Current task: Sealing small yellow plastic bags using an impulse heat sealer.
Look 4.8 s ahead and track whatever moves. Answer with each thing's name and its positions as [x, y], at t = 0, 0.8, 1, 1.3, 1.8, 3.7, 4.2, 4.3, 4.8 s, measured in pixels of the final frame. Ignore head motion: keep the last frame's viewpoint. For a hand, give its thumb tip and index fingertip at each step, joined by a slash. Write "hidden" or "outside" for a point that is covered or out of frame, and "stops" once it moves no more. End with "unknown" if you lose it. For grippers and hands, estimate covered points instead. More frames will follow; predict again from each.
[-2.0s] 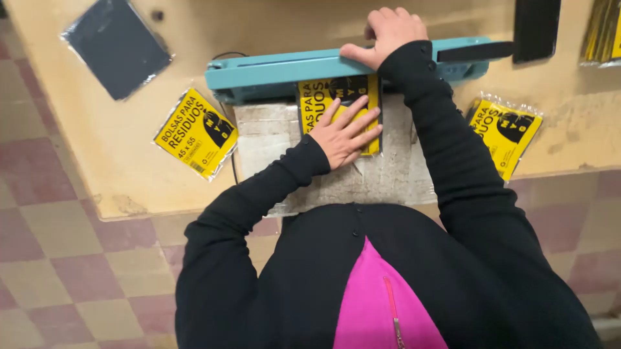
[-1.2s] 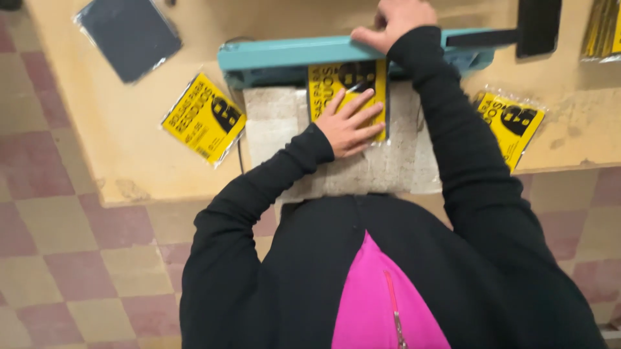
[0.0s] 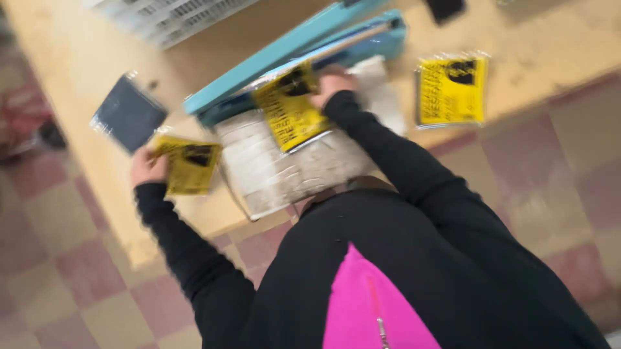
teal impulse heat sealer: [299, 66] [299, 66] [299, 66] [299, 66] [299, 66] [291, 69] [291, 54] [298, 54] [298, 54]
yellow trash bag packet: [291, 107] [438, 89] stops
yellow trash bag packet: [187, 165] [300, 138] [296, 144] [287, 124] [286, 106] [288, 98] [288, 98] [288, 98] [279, 98]
left hand: [165, 153]/[154, 149] [259, 143]/[259, 139] [257, 141]/[257, 137] [249, 110]/[248, 115] [249, 96]/[245, 99] unknown
right hand: [310, 97]/[321, 80] [337, 134]/[327, 110] [327, 109]/[323, 108] [313, 76]/[315, 75] [276, 81]/[291, 78] [269, 61]/[285, 43] [274, 41]/[280, 31] [289, 53]/[295, 43] [292, 89]/[304, 69]

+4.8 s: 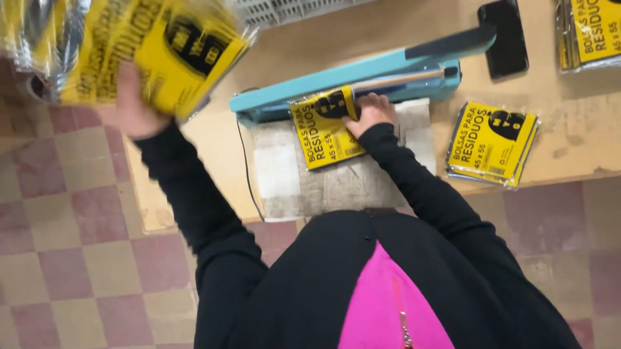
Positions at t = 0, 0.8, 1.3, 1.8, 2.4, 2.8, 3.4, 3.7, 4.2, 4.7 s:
teal impulse heat sealer: [351, 83] [351, 83] [351, 83] [351, 83] [351, 83] [351, 83] [361, 99] [360, 100] [357, 100] [361, 96]
yellow trash bag packet: [328, 127] [515, 153] [521, 150] stops
stack of yellow trash bag packets: [146, 53] [220, 182] [227, 174] stops
yellow trash bag packet: hidden [231, 177] [241, 160] [298, 194] [350, 140] stops
left hand: [128, 67]/[100, 48] [217, 189]/[190, 200] [212, 139]/[210, 140] [265, 206]/[265, 208] [310, 121]/[305, 122] [310, 117]/[305, 118] [308, 118]/[306, 122] [239, 150]/[220, 149] [219, 164]/[213, 167] [205, 168]/[200, 165]
right hand: [342, 120]/[359, 104] [537, 154]/[563, 147] [482, 125]/[488, 117] [340, 173]/[335, 149] [375, 94]/[382, 95] [346, 92]/[356, 92] [351, 82]/[375, 77] [350, 83]/[373, 79] [347, 86]/[370, 79] [347, 78]/[370, 76]

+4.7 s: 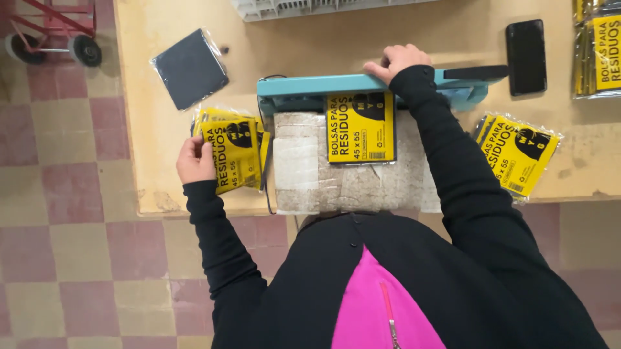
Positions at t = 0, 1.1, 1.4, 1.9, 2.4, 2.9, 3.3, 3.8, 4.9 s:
yellow trash bag packet: [361, 127] [455, 146] [513, 157] stops
yellow trash bag packet: [233, 154] [342, 186] [384, 178] [361, 140] [363, 124] [362, 128] [358, 137] [358, 137] [366, 131]
yellow trash bag packet: hidden [237, 160] [237, 160] [237, 160] [237, 160] [237, 160] [237, 160] [238, 159] [248, 191]
left hand: [208, 143]/[203, 139] [304, 190]/[306, 189] [343, 165]/[344, 164] [328, 117]/[324, 117] [327, 99]/[322, 100] [326, 104]/[320, 107] [284, 120]/[281, 122] [215, 144]/[205, 146] [208, 195]/[204, 193]
right hand: [365, 68]/[387, 69] [476, 138]/[496, 131] [457, 169]/[500, 130] [395, 101]/[397, 103] [390, 90]/[400, 97] [371, 71]/[393, 67] [370, 86]/[389, 80] [368, 83]/[388, 77] [388, 117]/[401, 107]

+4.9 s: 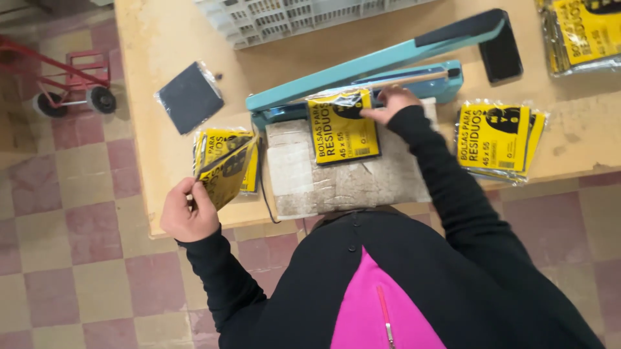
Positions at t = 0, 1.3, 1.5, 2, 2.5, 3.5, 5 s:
teal impulse heat sealer: [359, 80] [359, 80] [359, 80] [348, 84] [350, 92] [343, 90] [344, 80]
yellow trash bag packet: [344, 126] [460, 133] [460, 133] [460, 133] [460, 133] [460, 133] hidden
yellow trash bag packet: [228, 170] [337, 134] [339, 126] [342, 124] [463, 136] stops
yellow trash bag packet: [231, 165] [231, 165] [231, 165] [231, 165] [221, 158] [192, 145] [340, 129]
left hand: [196, 181]/[193, 180] [299, 114]/[297, 115] [305, 109]/[300, 111] [306, 106]/[299, 109] [219, 136]/[206, 135] [168, 150]/[164, 150] [305, 114]/[302, 117]
right hand: [363, 111]/[375, 102] [360, 94]/[368, 98] [361, 87]/[372, 94] [337, 67]/[357, 61] [343, 81]/[359, 73] [343, 58]/[351, 58] [365, 93]/[372, 97]

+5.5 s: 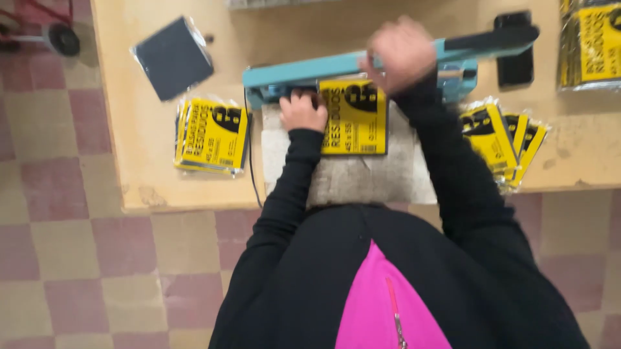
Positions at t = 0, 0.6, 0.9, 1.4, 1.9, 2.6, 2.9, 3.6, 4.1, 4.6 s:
teal impulse heat sealer: [367, 72] [358, 88] [361, 92] [357, 93] [357, 88] [362, 80] [362, 80] [362, 80] [359, 78] [354, 90]
yellow trash bag packet: [353, 117] [342, 130] [342, 130] [342, 130] [342, 130] [425, 133] [480, 153] [467, 145] stops
yellow trash bag packet: [213, 135] [213, 135] [209, 141] [207, 145] [181, 143] [333, 159] [364, 166] [345, 126] [342, 123] [337, 132]
left hand: [319, 104]/[314, 102] [301, 107]/[298, 112] [197, 132]/[178, 127] [174, 131]/[170, 133] [153, 143]/[153, 138] [288, 162]/[289, 158] [319, 153]/[320, 148] [310, 112]/[307, 109] [309, 110]/[305, 106] [282, 123]/[277, 124]
right hand: [365, 59]/[376, 54] [351, 75]/[372, 68] [349, 80]/[371, 73] [341, 82]/[364, 71] [362, 69]/[376, 69] [453, 127]/[468, 124] [464, 133]/[500, 121] [375, 93]/[384, 100] [345, 52]/[368, 49] [342, 80]/[367, 69]

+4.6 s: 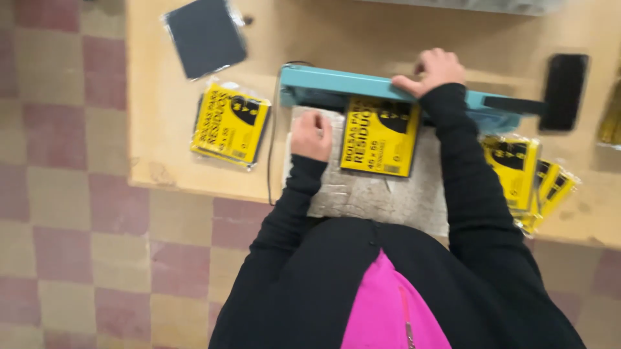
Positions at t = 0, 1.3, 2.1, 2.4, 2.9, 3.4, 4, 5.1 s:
teal impulse heat sealer: [403, 94] [410, 102] [440, 110] [440, 110] [440, 110] [445, 109] [417, 102] [423, 110]
yellow trash bag packet: [379, 136] [379, 136] [489, 164] [528, 184] stops
yellow trash bag packet: [231, 122] [212, 142] [393, 211] [410, 186] [390, 139] [392, 142] [387, 143] [391, 148]
left hand: [324, 117]/[318, 117] [187, 136]/[185, 133] [341, 198]/[346, 196] [366, 161]/[368, 155] [359, 113]/[353, 112] [359, 110]/[352, 109] [352, 112]/[348, 117] [363, 130]/[352, 131]
right hand: [393, 81]/[421, 74] [407, 83]/[415, 76] [515, 166]/[533, 160] [482, 192]/[470, 154] [428, 98]/[435, 105] [476, 57]/[482, 65] [408, 81]/[430, 82] [405, 94]/[433, 84]

